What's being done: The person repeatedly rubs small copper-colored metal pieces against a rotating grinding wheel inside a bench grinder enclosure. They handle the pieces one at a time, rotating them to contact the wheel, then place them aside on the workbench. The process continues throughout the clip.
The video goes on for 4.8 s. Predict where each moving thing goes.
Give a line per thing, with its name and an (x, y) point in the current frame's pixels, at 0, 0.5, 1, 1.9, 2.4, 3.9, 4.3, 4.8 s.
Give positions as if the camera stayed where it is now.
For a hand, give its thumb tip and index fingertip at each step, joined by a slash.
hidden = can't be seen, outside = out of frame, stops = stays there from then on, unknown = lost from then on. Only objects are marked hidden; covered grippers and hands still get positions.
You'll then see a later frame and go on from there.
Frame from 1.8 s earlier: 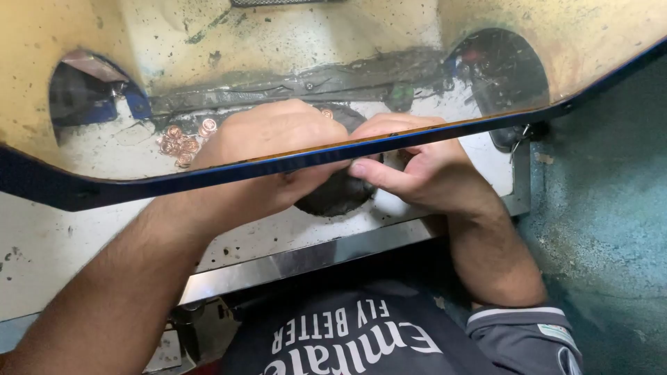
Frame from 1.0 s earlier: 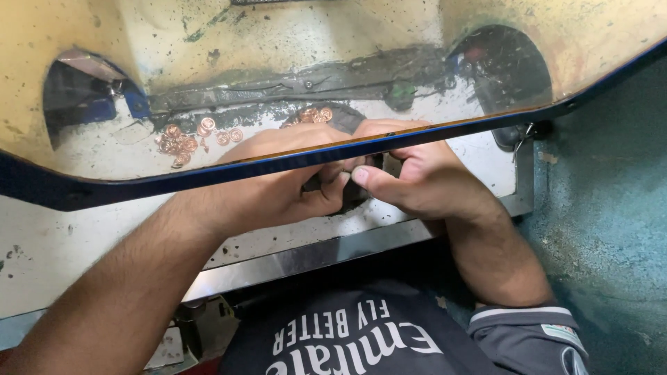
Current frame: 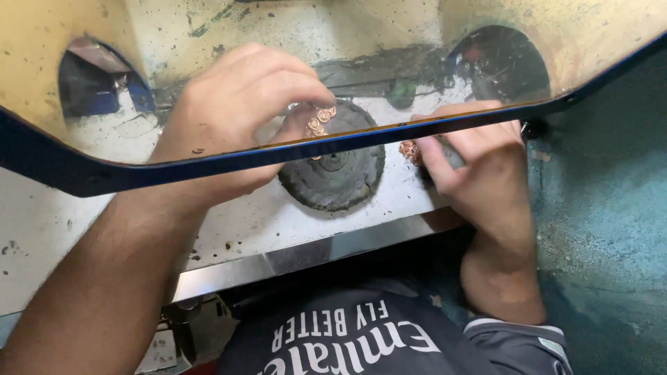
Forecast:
small copper piece: hidden hidden (354, 152) (362, 168) (366, 177) hidden hidden hidden
small copper piece: hidden hidden hidden hidden hidden (339, 155) (355, 156) (357, 171)
left hand: (312, 99)/(325, 105) (313, 104)/(319, 110) (353, 134)/(337, 141) (338, 159)/(328, 166) (334, 187)/(343, 192) (344, 176)/(338, 136) (343, 144)/(326, 155) (337, 166)/(331, 170)
right hand: (422, 134)/(427, 126) (358, 136)/(347, 136) (361, 144)/(365, 151) (358, 158)/(358, 162) (363, 183)/(359, 193) (355, 149)/(363, 143) (366, 149)/(367, 151) (361, 156)/(362, 160)

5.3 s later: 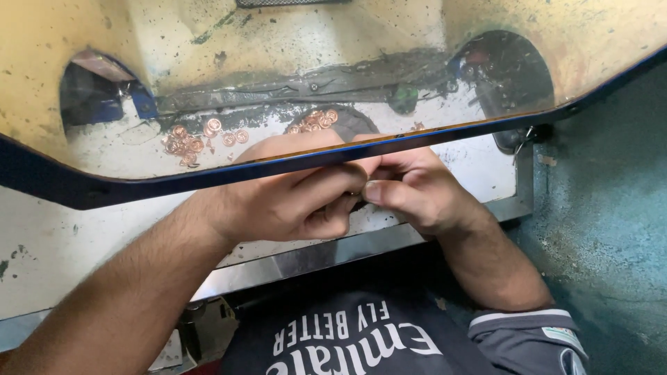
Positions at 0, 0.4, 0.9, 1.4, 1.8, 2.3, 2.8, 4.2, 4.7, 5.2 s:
small copper piece: hidden hidden (322, 113) hidden hidden hidden (436, 141) hidden hidden hidden
left hand: (340, 183)/(358, 182) (313, 137)/(336, 130) (317, 116)/(313, 106) (347, 165)/(342, 145) (332, 134)/(330, 154) (331, 183)/(336, 191) (328, 127)/(327, 113) (349, 155)/(342, 128) (343, 136)/(341, 149) (352, 134)/(337, 144)
right hand: (367, 190)/(361, 191) (437, 141)/(439, 136) (338, 126)/(329, 103) (359, 149)/(363, 147) (359, 149)/(373, 143) (361, 176)/(386, 154) (441, 140)/(439, 127) (364, 141)/(363, 124) (372, 143)/(375, 129) (361, 148)/(362, 127)

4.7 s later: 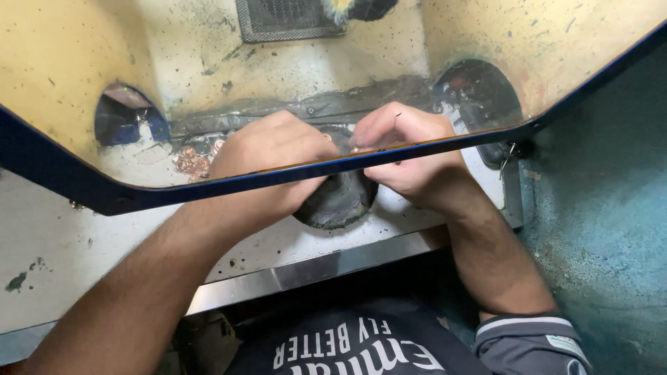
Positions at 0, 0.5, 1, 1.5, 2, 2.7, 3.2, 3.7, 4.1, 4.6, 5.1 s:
left hand: (337, 153)/(335, 164) (345, 151)/(332, 160) (343, 161)/(329, 174) (329, 158)/(315, 169) (215, 151)/(214, 160) (229, 151)/(227, 162) (348, 182)/(331, 147) (320, 143)/(326, 160) (351, 175)/(334, 189) (338, 163)/(327, 174) (345, 198)/(336, 212)
right hand: (364, 159)/(366, 146) (355, 164)/(356, 145) (362, 169)/(363, 151) (360, 160)/(361, 146) (271, 146)/(259, 141) (356, 153)/(345, 142) (353, 157)/(362, 156) (363, 139)/(373, 126) (372, 168)/(378, 145) (369, 151)/(359, 146) (391, 166)/(378, 149)

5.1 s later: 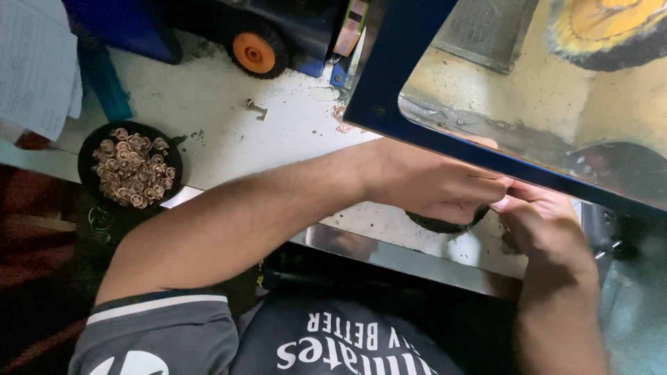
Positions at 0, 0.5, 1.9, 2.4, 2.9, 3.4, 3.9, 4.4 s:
small copper piece: hidden hidden hidden (539, 213) (531, 212) stops
left hand: (463, 205)/(451, 213) (467, 187)/(462, 189) (472, 173)/(532, 174) (453, 163)/(467, 146) (349, 204)/(349, 200) stops
right hand: (495, 201)/(484, 183) (494, 187)/(484, 169) (504, 175)/(510, 176) (550, 215)/(540, 211) (533, 216)/(530, 215) stops

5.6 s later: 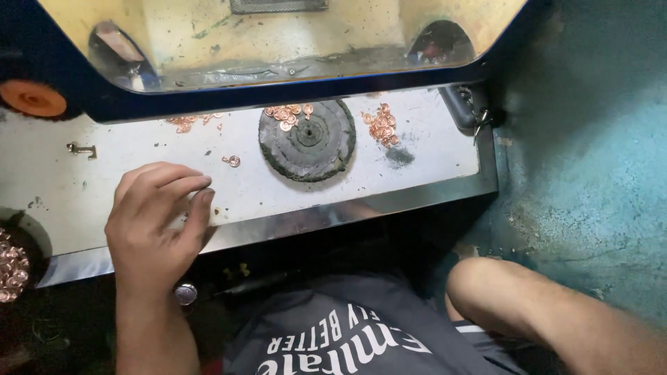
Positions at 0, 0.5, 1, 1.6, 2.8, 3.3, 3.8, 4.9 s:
small copper piece: hidden hidden hidden (305, 115) (338, 137) (335, 141) (332, 145) (407, 119)
left hand: (209, 187)/(207, 183) (210, 187)/(210, 183) (211, 185)/(211, 179) (201, 190)/(200, 185) (323, 137)/(334, 119) (323, 152)/(326, 148) (325, 148)/(333, 140) (289, 94)/(288, 88)

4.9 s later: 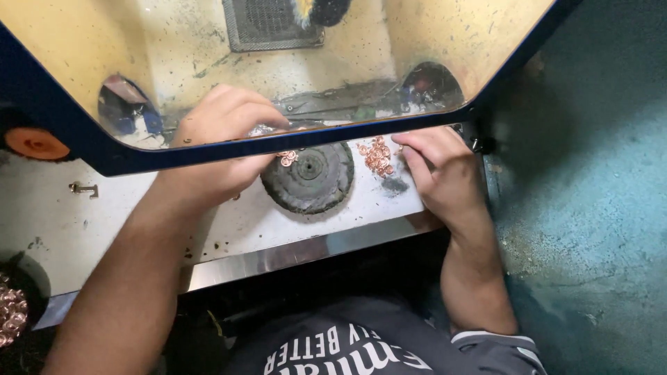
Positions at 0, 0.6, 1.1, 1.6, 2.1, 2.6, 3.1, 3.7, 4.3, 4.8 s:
left hand: (287, 131)/(286, 127) (274, 120)/(267, 120) (268, 115)/(262, 117) (282, 130)/(276, 122) (306, 140)/(305, 147) (312, 166)/(328, 156) (319, 151)/(319, 150) (289, 148)/(284, 142) (195, 173)/(194, 159) (222, 178)/(200, 157)
right hand: (404, 144)/(392, 138) (397, 147)/(393, 148) (366, 142)/(371, 129) (316, 137)/(315, 136) (322, 148)/(321, 147) (324, 158)/(323, 163) (353, 121)/(353, 132) (433, 168)/(434, 154) (259, 166)/(257, 165) (332, 139)/(326, 132)

